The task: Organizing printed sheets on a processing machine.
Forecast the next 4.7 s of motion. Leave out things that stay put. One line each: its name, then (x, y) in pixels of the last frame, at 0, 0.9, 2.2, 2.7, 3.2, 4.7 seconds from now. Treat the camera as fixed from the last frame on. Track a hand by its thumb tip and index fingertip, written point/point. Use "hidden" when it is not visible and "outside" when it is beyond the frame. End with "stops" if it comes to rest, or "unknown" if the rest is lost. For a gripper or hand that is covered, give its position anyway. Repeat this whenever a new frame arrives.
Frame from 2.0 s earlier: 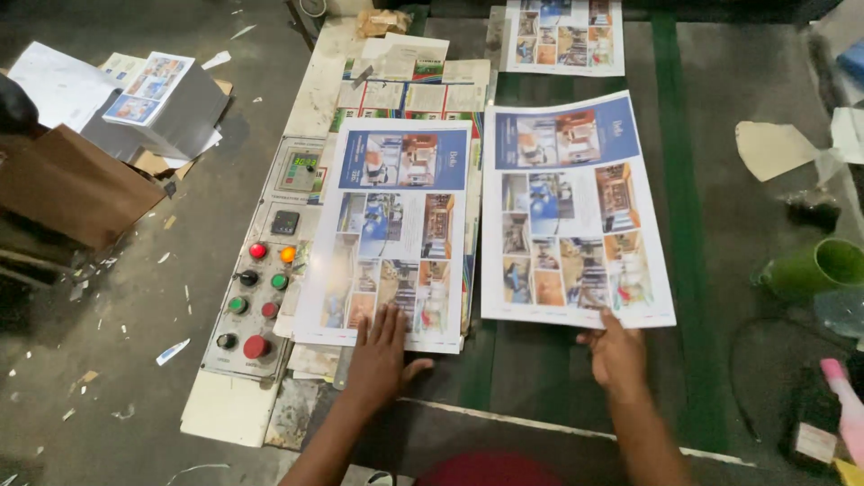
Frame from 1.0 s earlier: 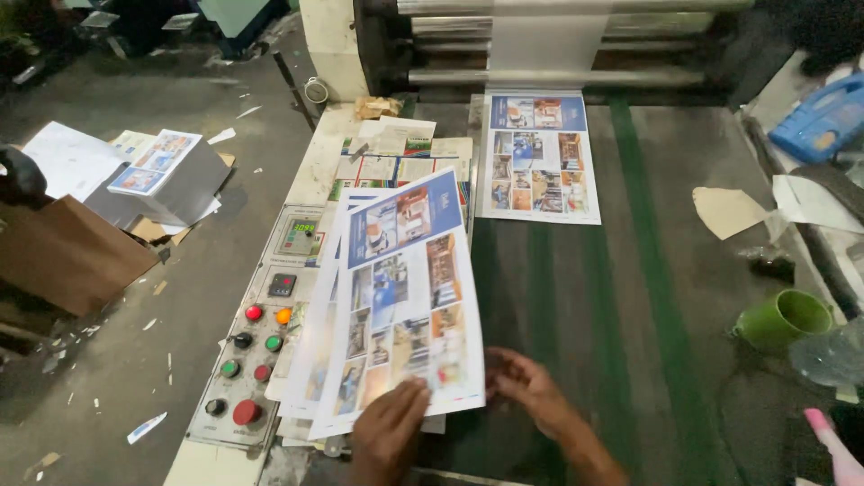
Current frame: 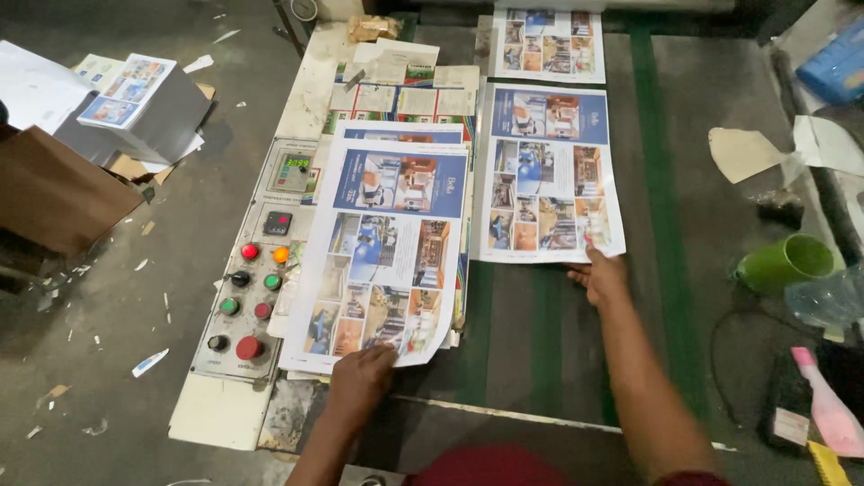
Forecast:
printed brochure sheet: (549, 171) (551, 135) (551, 135) hidden hidden hidden
printed brochure sheet: (382, 250) (489, 416) (598, 258) stops
printed brochure sheet: hidden (342, 283) (424, 302) (558, 289) (555, 294) (565, 134)
printed brochure sheet: hidden hidden (325, 249) (325, 249) (380, 255) (548, 339)
left hand: (390, 367)/(393, 350) (473, 423)/(475, 394) (484, 420)/(485, 391) (433, 382)/(416, 341) (398, 352)/(398, 349) (398, 357)/(373, 324)
right hand: (589, 246)/(587, 240) (545, 389)/(537, 376) (502, 385)/(488, 366) (636, 396)/(648, 369) (627, 403)/(644, 377) (601, 390)/(614, 362)

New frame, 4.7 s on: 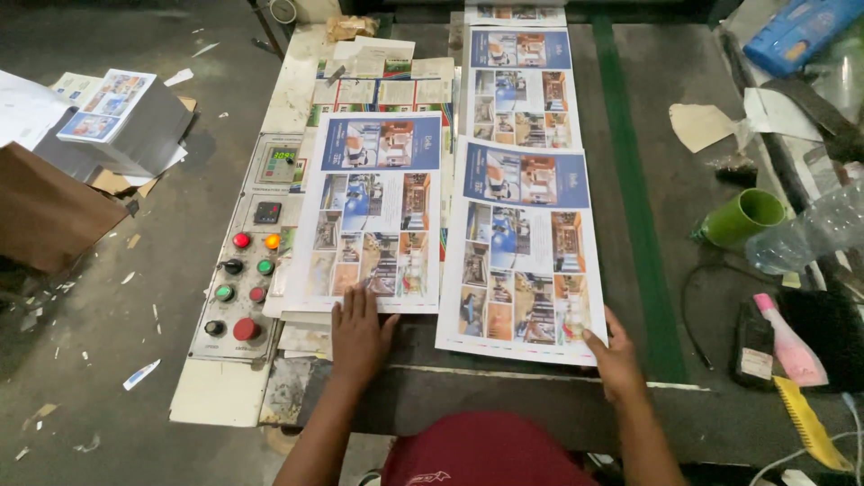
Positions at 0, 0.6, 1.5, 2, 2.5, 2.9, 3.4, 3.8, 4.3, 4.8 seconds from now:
printed brochure sheet: (522, 247) (525, 242) (512, 38) (512, 38) (512, 38) (512, 38) (512, 38) (512, 38) hidden hidden
printed brochure sheet: (371, 209) (371, 209) (374, 178) (459, 221) (538, 228) (529, 165) (525, 97) stops
printed brochure sheet: hidden hidden (418, 272) (418, 272) (377, 211) (375, 220) (416, 233) (509, 245) (551, 266) (528, 203)
printed brochure sheet: hidden hidden hidden hidden hidden hidden (358, 204) (358, 204) (375, 240) (369, 258)
left hand: (395, 317)/(370, 290) (365, 320)/(345, 295) (364, 287)/(368, 279) (446, 325)/(449, 306) (386, 305)/(391, 289) (390, 322)/(390, 302) (445, 342)/(455, 313) (431, 336)/(423, 305) (396, 308)/(391, 308) (390, 325)/(390, 314)
right hand: (583, 332)/(592, 309) (588, 326)/(595, 305) (563, 210)/(580, 192) (532, 307)/(527, 301) (589, 328)/(585, 319) (555, 251)/(551, 246) (502, 328)/(492, 315) (581, 331)/(576, 324) (616, 368)/(613, 357) (580, 281)/(577, 276)

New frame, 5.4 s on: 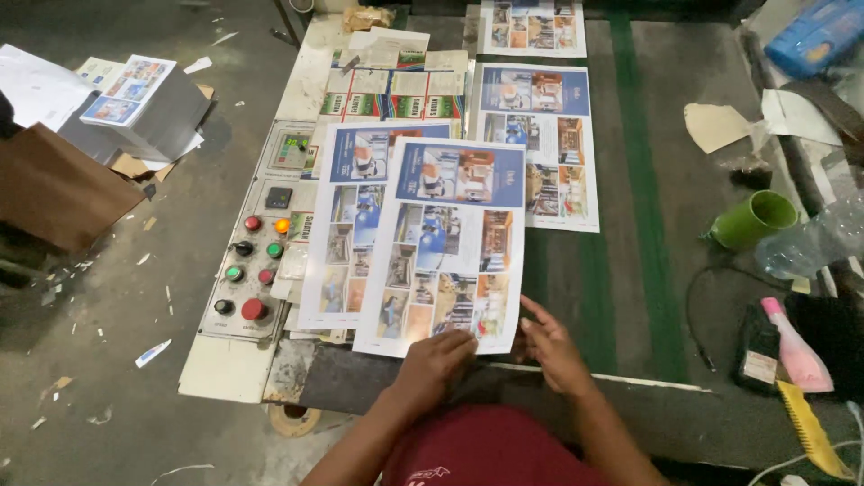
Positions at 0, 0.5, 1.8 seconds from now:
printed brochure sheet: (445, 246) (470, 222) (537, 135)
printed brochure sheet: (344, 227) (344, 227) (379, 203)
left hand: (464, 357)/(470, 341) (497, 343)/(500, 320) (388, 287)/(391, 272)
right hand: (524, 325)/(518, 303) (531, 319)/(527, 313) (578, 237)/(576, 232)

